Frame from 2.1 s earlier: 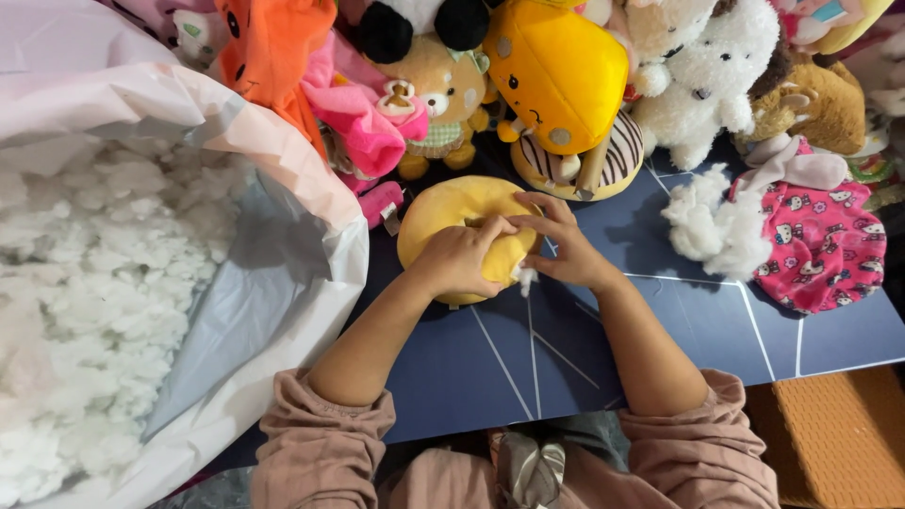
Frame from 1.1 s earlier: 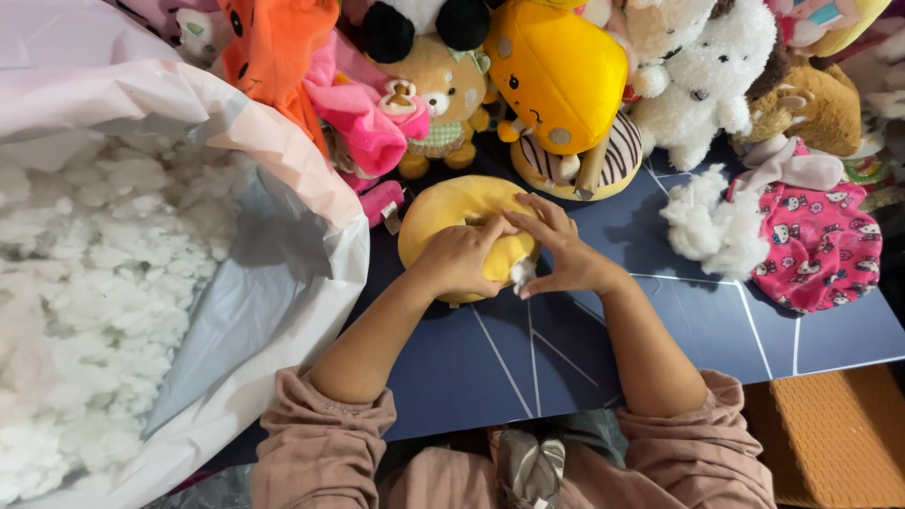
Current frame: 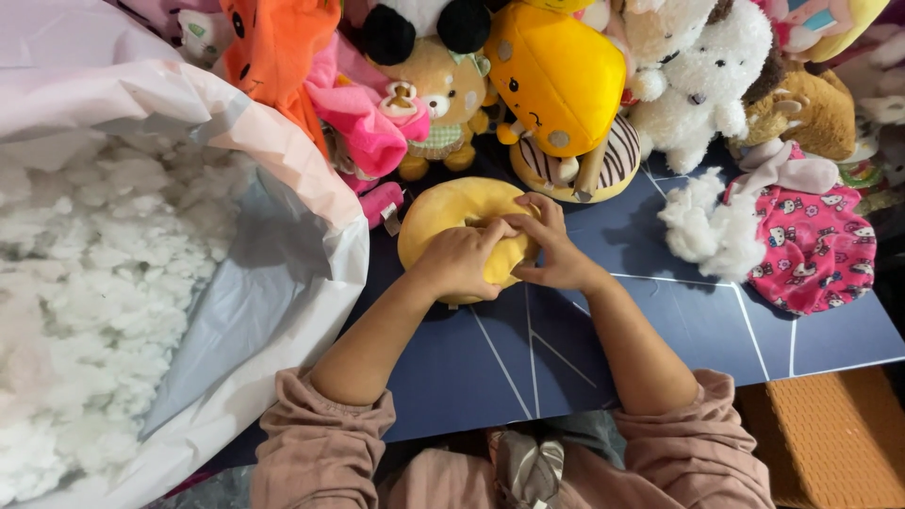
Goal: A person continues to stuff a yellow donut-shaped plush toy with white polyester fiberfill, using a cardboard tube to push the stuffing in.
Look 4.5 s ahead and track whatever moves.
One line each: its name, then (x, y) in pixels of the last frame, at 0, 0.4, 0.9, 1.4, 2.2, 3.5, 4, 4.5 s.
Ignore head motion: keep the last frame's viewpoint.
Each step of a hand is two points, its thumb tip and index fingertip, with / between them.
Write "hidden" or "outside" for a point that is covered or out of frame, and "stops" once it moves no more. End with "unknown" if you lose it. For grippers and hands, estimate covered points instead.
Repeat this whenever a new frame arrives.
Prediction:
yellow donut plush with pink icing: (468, 235) (468, 234) (466, 231) (468, 235) (466, 238) (486, 234) (495, 233) (499, 224)
left hand: (496, 290)/(506, 236) (499, 292)/(509, 237) (510, 283)/(498, 227) (497, 284)/(489, 229) (441, 207)/(452, 191) (497, 270)/(496, 226) (503, 261)/(500, 206) (478, 210)/(464, 168)
right hand: (515, 273)/(501, 224) (506, 261)/(507, 222) (511, 261)/(501, 219) (505, 268)/(502, 256) (509, 272)/(499, 260) (506, 278)/(510, 223) (505, 275)/(524, 206) (517, 250)/(575, 168)

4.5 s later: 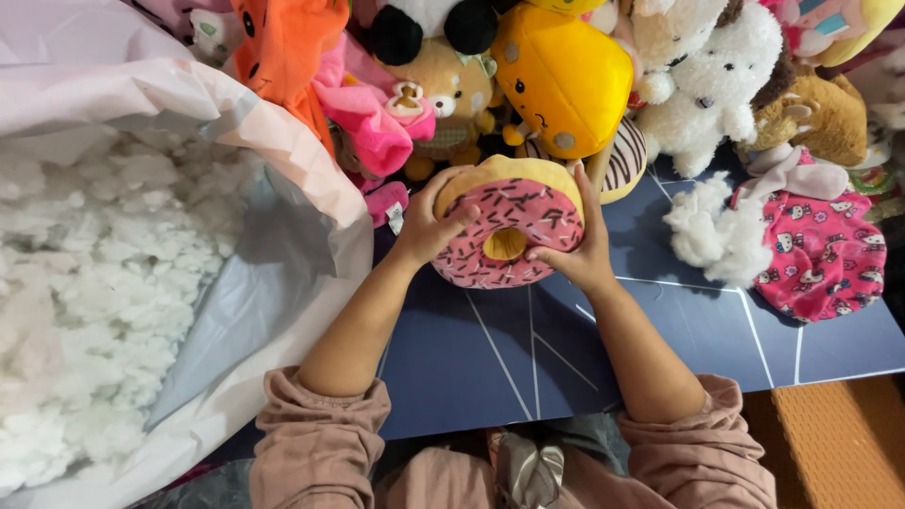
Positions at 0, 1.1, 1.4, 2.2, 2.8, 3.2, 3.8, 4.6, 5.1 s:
yellow donut plush with pink icing: (506, 223) (500, 218) (499, 218) (500, 213) (498, 197) (474, 218) (480, 222) (485, 240) (464, 238)
brown cardboard tube: (598, 164) (598, 164) (598, 164) (598, 164) (598, 164) (598, 164) (598, 164) (602, 166) (628, 171)
left hand: (486, 210)/(472, 168) (393, 179)/(467, 177) (387, 180)/(461, 183) (477, 223)/(465, 192) (465, 212)/(434, 144) (431, 164)/(405, 177) (431, 188)/(427, 216) (443, 209)/(423, 190) (485, 305)/(484, 239)
right hand: (524, 250)/(583, 168) (538, 213)/(554, 197) (535, 222)/(564, 188) (559, 222)/(573, 193) (530, 246)/(566, 180) (510, 274)/(503, 254) (513, 248)/(509, 243) (593, 201)/(611, 193) (637, 215)/(650, 191)

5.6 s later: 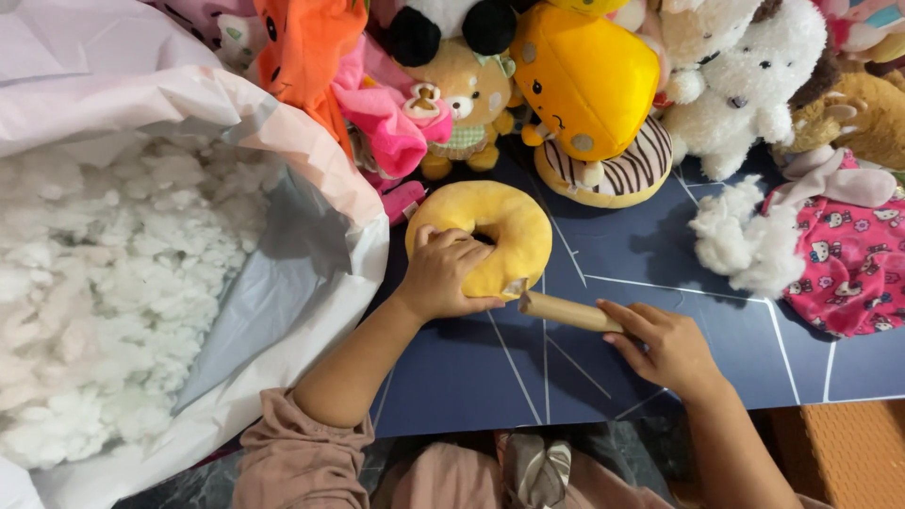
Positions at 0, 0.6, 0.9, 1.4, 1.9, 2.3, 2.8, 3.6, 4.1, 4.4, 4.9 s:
yellow donut plush with pink icing: (479, 240) (480, 235) (483, 237) (481, 240) (478, 238) (478, 238) (475, 238) (474, 230) (474, 217) (475, 211) (482, 212)
brown cardboard tube: (575, 315) (556, 305) (551, 301) (538, 298) (518, 290) (545, 300) (521, 294) (539, 284) (525, 277) stops
left hand: (505, 303)/(491, 250) (509, 294)/(493, 245) (504, 302)/(493, 247) (501, 302)/(493, 252) (500, 301)/(494, 251) (495, 304)/(494, 254) (509, 306)/(490, 251) (447, 222)/(396, 198) (455, 225)/(409, 207) (455, 221)/(431, 206) (467, 246)/(440, 211)
right hand: (606, 334)/(600, 305) (575, 341)/(581, 307) (568, 328)/(570, 298) (551, 316)/(551, 286) (514, 308)/(521, 279) (568, 321)/(575, 306) (526, 309)/(536, 293) (546, 293)/(541, 283) (536, 294)/(537, 270) (546, 288)/(530, 287) (534, 292)/(534, 279)

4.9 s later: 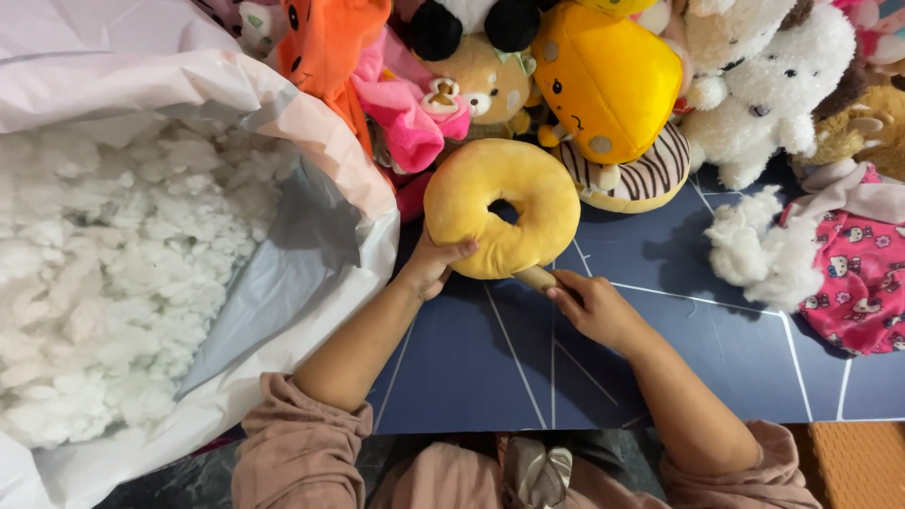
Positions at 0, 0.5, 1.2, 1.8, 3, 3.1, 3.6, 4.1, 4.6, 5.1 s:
yellow donut plush with pink icing: (501, 209) (522, 219) (523, 222) (521, 217) (497, 209) (502, 213) (506, 222) (489, 219) (490, 214) (465, 196)
brown cardboard tube: (540, 280) (547, 286) (568, 287) (546, 281) (549, 278) (568, 279) (554, 290) (527, 289) (530, 273) (564, 258)
left hand: (485, 243)/(458, 207) (517, 270)/(496, 227) (516, 278)/(477, 213) (522, 270)/(491, 226) (442, 202)/(449, 199) (448, 211)/(446, 200) (467, 220)/(451, 205) (440, 206)/(430, 201) (466, 215)/(442, 213) (458, 220)/(406, 209)
right hand: (550, 292)/(550, 280) (533, 290)/(546, 296) (554, 293)/(565, 300) (529, 284)/(549, 294) (553, 295)/(554, 274) (574, 299)/(574, 277) (565, 310)/(564, 283) (529, 304)/(529, 278) (531, 289)/(537, 262) (584, 282)/(588, 266)

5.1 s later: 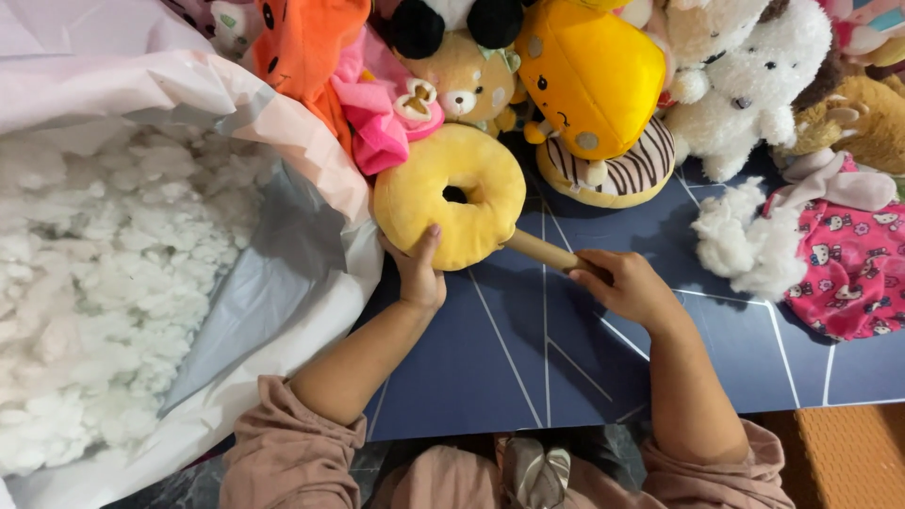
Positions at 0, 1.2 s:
right hand: (571, 278)/(574, 261) (553, 274)/(553, 257)

